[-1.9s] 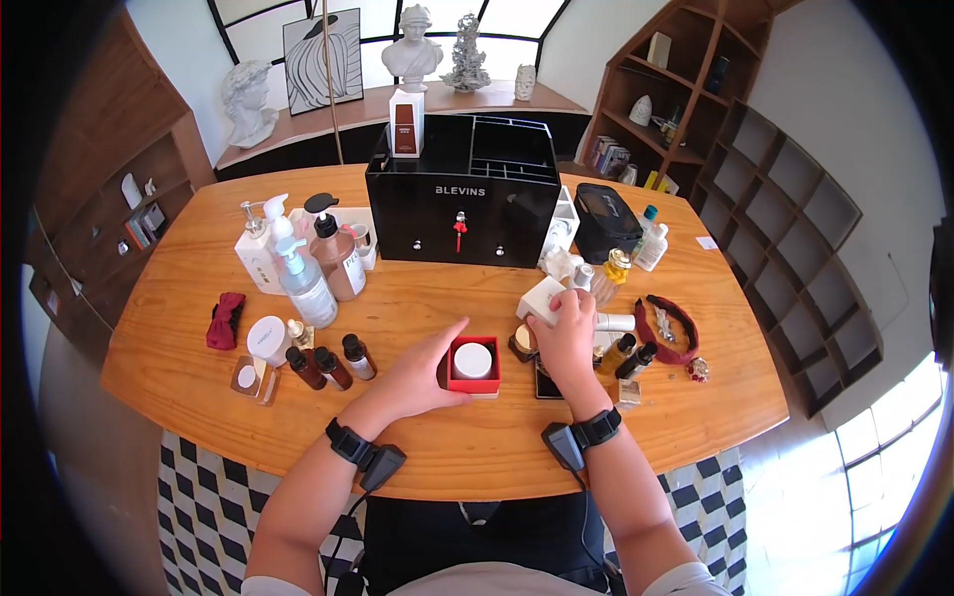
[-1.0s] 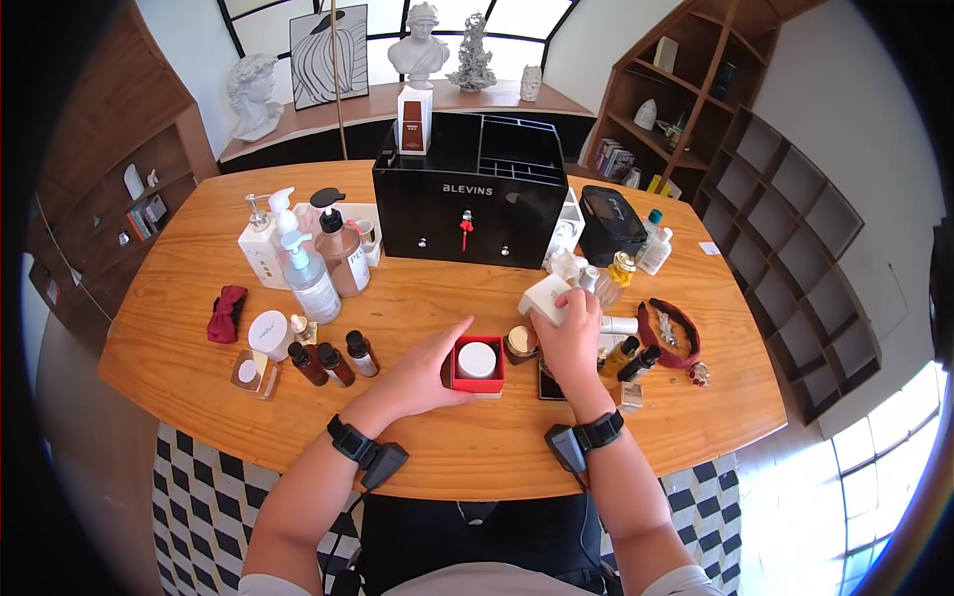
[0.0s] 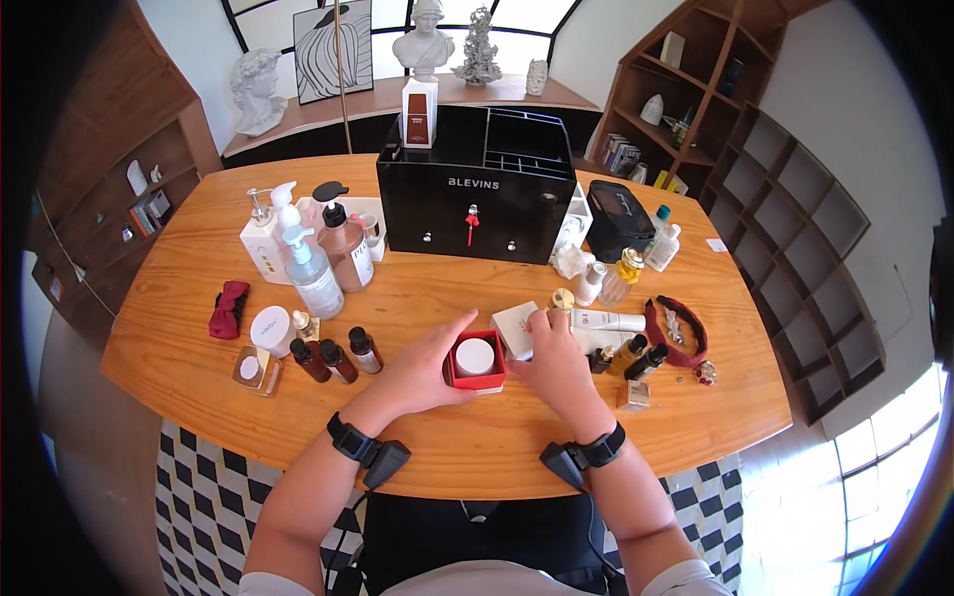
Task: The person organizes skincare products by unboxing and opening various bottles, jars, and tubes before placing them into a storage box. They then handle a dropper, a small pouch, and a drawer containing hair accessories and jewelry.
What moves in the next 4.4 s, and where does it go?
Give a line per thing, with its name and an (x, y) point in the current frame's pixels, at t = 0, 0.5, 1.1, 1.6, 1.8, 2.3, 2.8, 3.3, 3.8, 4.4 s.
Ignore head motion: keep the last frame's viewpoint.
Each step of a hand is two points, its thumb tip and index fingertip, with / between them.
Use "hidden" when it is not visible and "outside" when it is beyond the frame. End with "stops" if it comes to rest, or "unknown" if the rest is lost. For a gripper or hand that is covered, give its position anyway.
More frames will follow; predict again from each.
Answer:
red open box base: (475, 362) (476, 361) (476, 361) (479, 360) (479, 359) (472, 358) (447, 315) (448, 315) (475, 339) (447, 321)
white cream jar: (474, 359) (474, 359) (474, 359) (482, 360) (485, 359) (488, 355) (512, 333) (491, 372) (496, 381) (496, 381)
round white jar cap: (474, 355) (474, 355) (474, 355) (484, 357) (488, 357) (495, 355) (527, 332) (496, 365) (499, 373) (499, 373)
small dark cosmetic spatula: hidden hidden hidden hidden hidden hidden (455, 296) (455, 296) (492, 319) (513, 317)
left hand: (476, 396)/(475, 313) (476, 397)/(475, 313) (476, 398)/(473, 312) (483, 392)/(475, 312) (478, 388)/(475, 315) (471, 381)/(480, 325) (454, 340)/(427, 286) (452, 339)/(426, 288) (471, 365)/(477, 320) (455, 342)/(428, 292)
right hand: (512, 361)/(533, 327) (511, 345)/(523, 318) (501, 341)/(516, 324) (481, 375)/(501, 342) (486, 376)/(505, 343) (486, 371)/(501, 342) (517, 342)/(538, 320) (488, 379)/(504, 356) (503, 340)/(507, 327) (525, 310)/(523, 313)

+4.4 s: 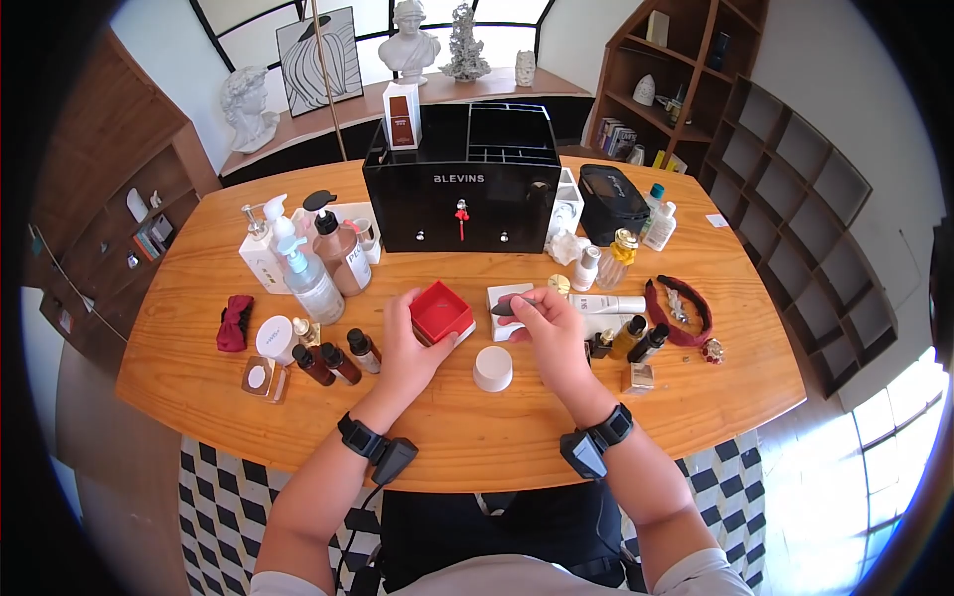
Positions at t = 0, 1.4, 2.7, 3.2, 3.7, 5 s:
white cream jar: (492, 372) (475, 338) (446, 349) (443, 341) (441, 339) (418, 334)
round white jar cap: (493, 362) (493, 330) (450, 347) (451, 338) (449, 336) (480, 359)
small dark cosmetic spatula: (505, 307) hidden hidden (478, 340) (506, 335) hidden
left hand: (451, 336)/(421, 289) (478, 364)/(462, 318) (425, 316)/(457, 331) (422, 318)/(445, 326) (425, 321)/(437, 319) (386, 303)/(437, 322)
right hand: (516, 298)/(514, 302) (477, 342)/(496, 321) (474, 370)/(453, 334) (461, 363)/(459, 316) (483, 327)/(473, 335) (492, 378)/(504, 350)

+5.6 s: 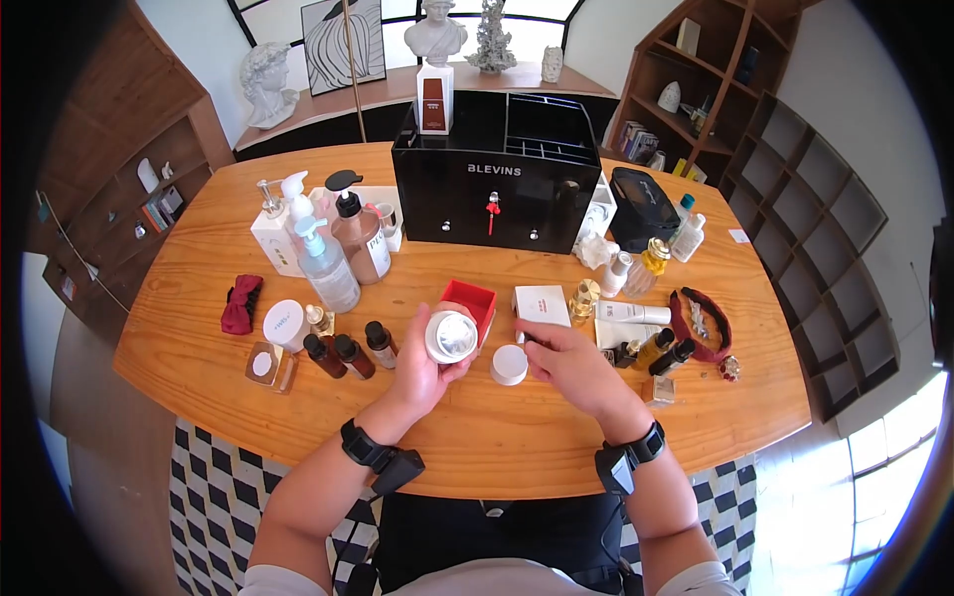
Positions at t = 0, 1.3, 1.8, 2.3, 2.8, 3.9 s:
white cream jar: (450, 337) (468, 347) stops
small dark cosmetic spatula: (520, 334) (497, 363) (497, 363) (502, 358) stops
left hand: (416, 299)/(469, 320) (437, 310)/(479, 329) stops
right hand: (525, 343)/(515, 325) (493, 372)/(495, 364) (493, 373)/(497, 365) (496, 368)/(504, 362) stops

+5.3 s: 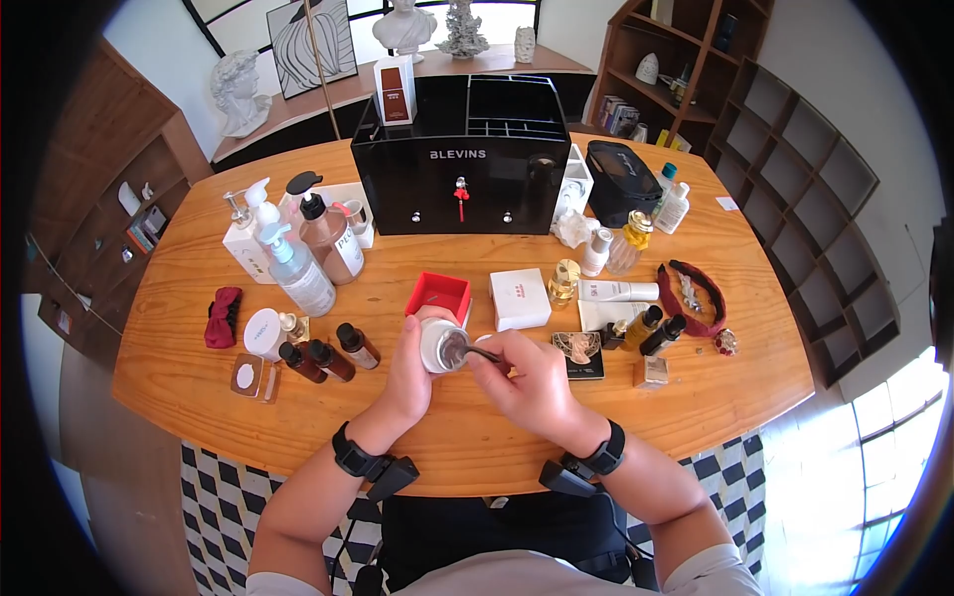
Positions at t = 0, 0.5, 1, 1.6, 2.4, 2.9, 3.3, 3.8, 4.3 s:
small dark cosmetic spatula: (480, 352) (478, 353) (479, 354) (476, 358) (469, 364) (469, 367) (467, 363) (464, 366) (459, 360)

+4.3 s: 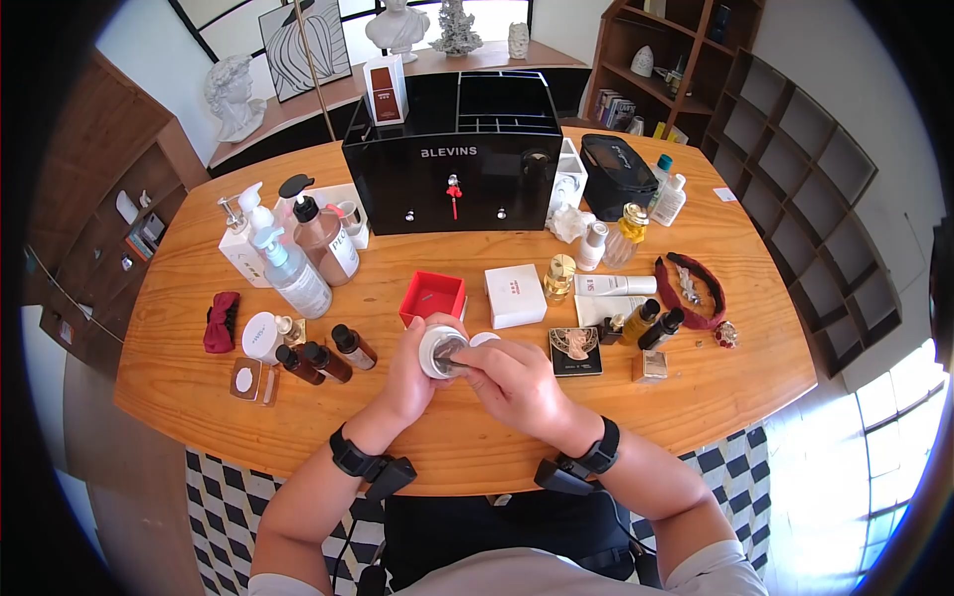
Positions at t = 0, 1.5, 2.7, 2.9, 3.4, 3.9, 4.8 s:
white cream jar: (443, 352) (438, 348) (434, 342) (433, 344) (435, 346) (437, 346) (394, 322)
small dark cosmetic spatula: (452, 359) (467, 364) (463, 362) (464, 359) (463, 348) (464, 364) (470, 300)
left hand: (414, 312)/(459, 334) (405, 309)/(453, 326) (395, 313)/(443, 315) (394, 315)/(441, 317) (399, 311)/(449, 327) (399, 312)/(448, 322) (349, 307)/(386, 294)
right hand: (465, 369)/(460, 356) (459, 371)/(463, 358) (460, 370)/(464, 355) (461, 368)/(467, 355) (470, 359)/(474, 347) (461, 369)/(464, 356) (482, 299)/(481, 301)

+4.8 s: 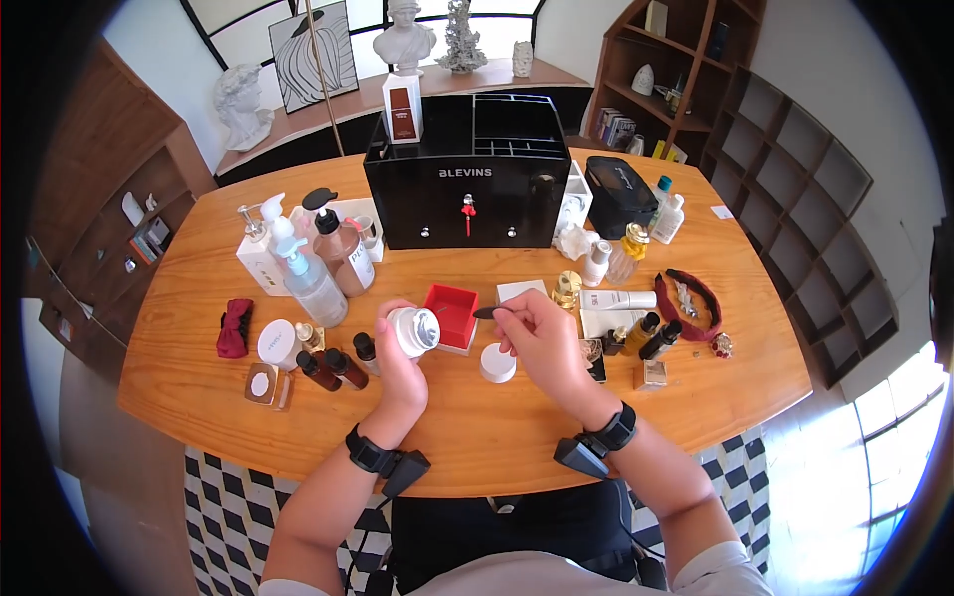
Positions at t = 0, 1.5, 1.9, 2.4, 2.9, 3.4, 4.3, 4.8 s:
white cream jar: (414, 331) (440, 335) (450, 341) (448, 348) (448, 346) (453, 347) (442, 341) (451, 346)
round white jar cap: (498, 362) (498, 329) (481, 345) (467, 349) (467, 349) (472, 350) (489, 330) (475, 348)
small dark cosmetic spatula: (487, 311) (441, 298) stops
left hand: (374, 316)/(407, 305) (428, 326)/(434, 312) (450, 335)/(445, 318) (442, 331)/(451, 322) (440, 332)/(452, 323) (448, 335)/(456, 325) (408, 325)/(440, 317) (445, 335)/(453, 322)
right hand: (498, 310)/(497, 312) (498, 355)/(498, 310) (482, 375)/(481, 325) (477, 372)/(474, 339) (466, 369)/(475, 329) (472, 374)/(478, 335) (490, 359)/(488, 310) (484, 375)/(479, 336)

